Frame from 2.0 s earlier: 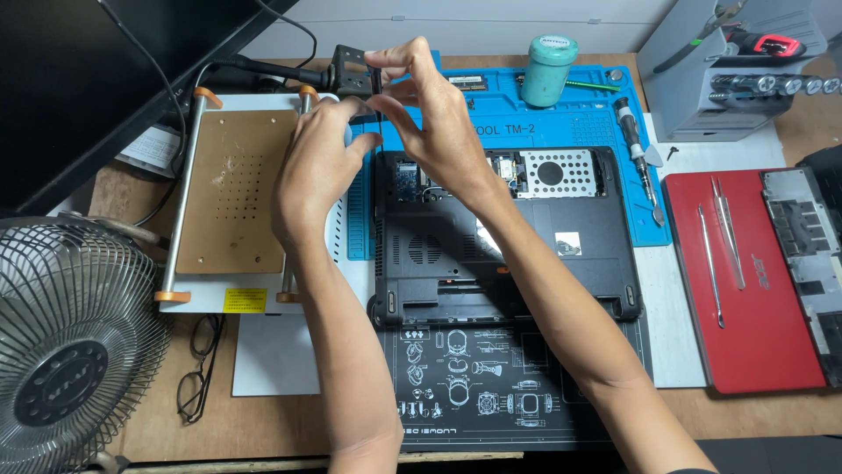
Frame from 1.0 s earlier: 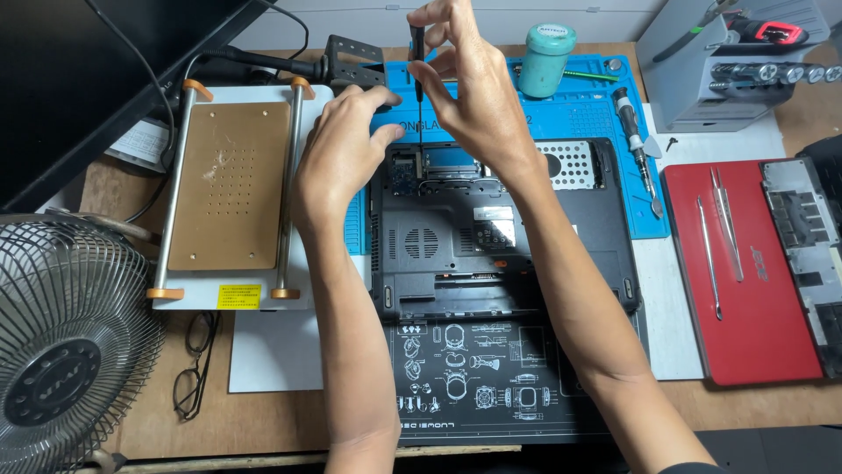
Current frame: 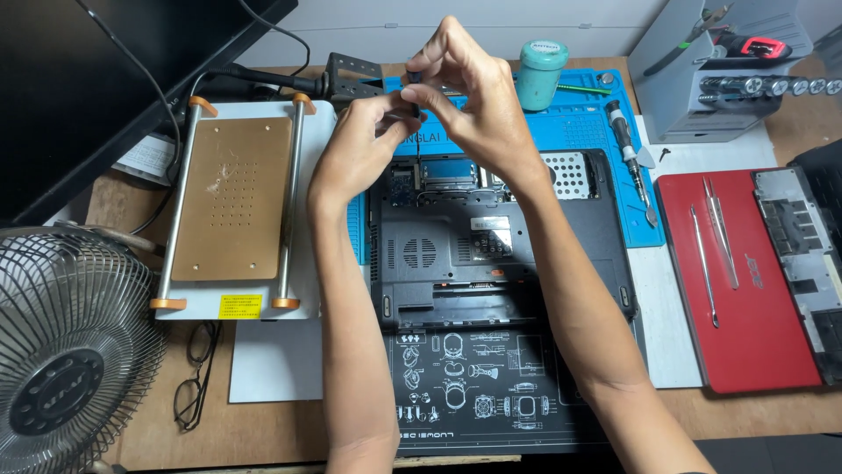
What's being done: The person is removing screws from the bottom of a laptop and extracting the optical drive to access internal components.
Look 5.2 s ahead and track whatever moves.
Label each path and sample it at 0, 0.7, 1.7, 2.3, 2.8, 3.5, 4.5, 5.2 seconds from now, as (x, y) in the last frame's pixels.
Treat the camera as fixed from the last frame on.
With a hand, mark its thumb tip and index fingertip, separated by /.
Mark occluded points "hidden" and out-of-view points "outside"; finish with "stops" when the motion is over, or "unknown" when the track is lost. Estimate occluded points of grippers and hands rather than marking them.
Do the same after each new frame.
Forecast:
black precision screwdriver with blue cap: (416, 116) (421, 108) (424, 108) (423, 106) (421, 106) (424, 100) (509, 116) (720, 273)
left hand: (416, 118)/(426, 122) (427, 101)/(429, 105) (441, 109)/(424, 103) (433, 104)/(429, 110) (438, 108)/(412, 118) (432, 109)/(435, 113) (516, 126)/(519, 122) (711, 288)/(698, 284)
right hand: (401, 86)/(423, 74) (413, 72)/(425, 56) (409, 74)/(429, 60) (414, 76)/(424, 53) (417, 73)/(423, 54) (427, 70)/(427, 42) (526, 82)/(536, 58) (742, 264)/(801, 250)

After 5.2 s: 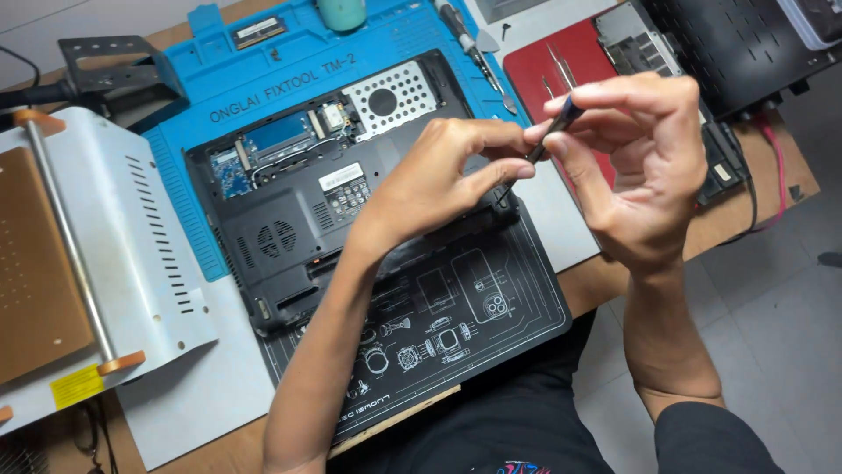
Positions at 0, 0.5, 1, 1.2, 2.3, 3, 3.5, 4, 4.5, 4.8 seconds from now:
black precision screwdriver with blue cap: (538, 150) (570, 167) (574, 168) (668, 146) (646, 135) (652, 147) (645, 154) (628, 169) (591, 187) (579, 188)
left hand: (538, 169)/(532, 167) (571, 180)/(570, 178) (572, 185)/(582, 167) (544, 188)/(538, 152) (520, 155)/(520, 160) (518, 157)/(518, 160) (517, 160)/(516, 165) (562, 191)/(562, 162) (568, 200)/(574, 190) (565, 202)/(572, 191)
right hand: (549, 134)/(591, 96) (581, 161)/(623, 135) (599, 158)/(650, 135) (739, 123)/(799, 118) (730, 112)/(752, 108) (733, 133)/(754, 129) (708, 135)/(740, 146) (679, 148)/(735, 145) (615, 182)/(668, 172) (595, 179)/(655, 170)

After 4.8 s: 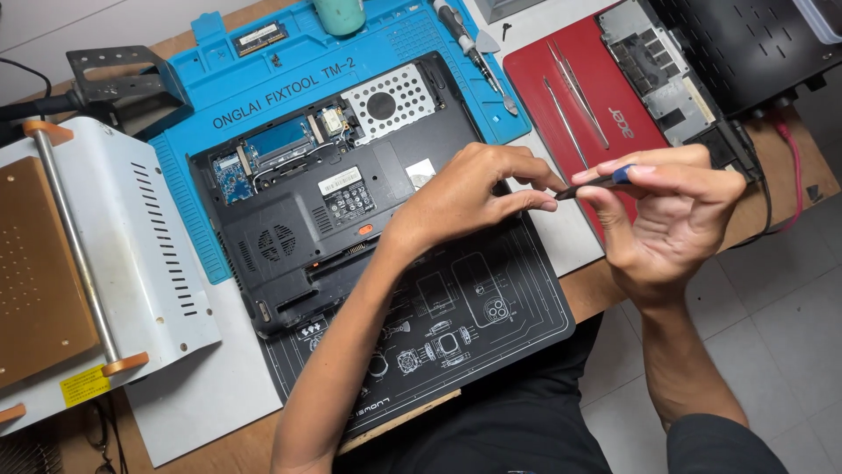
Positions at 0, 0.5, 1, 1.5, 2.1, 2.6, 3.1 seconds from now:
left hand: (560, 207)/(567, 195) (560, 184)/(552, 189) (567, 223)/(566, 195) (514, 198)/(515, 169) (489, 234)/(505, 199) (499, 232)/(505, 190) (499, 233)/(506, 189)
right hand: (588, 184)/(648, 174) (596, 174)/(636, 166) (566, 191)/(634, 175) (582, 173)/(646, 166) (590, 177)/(634, 171) (582, 177)/(651, 178) (581, 182)/(651, 182)

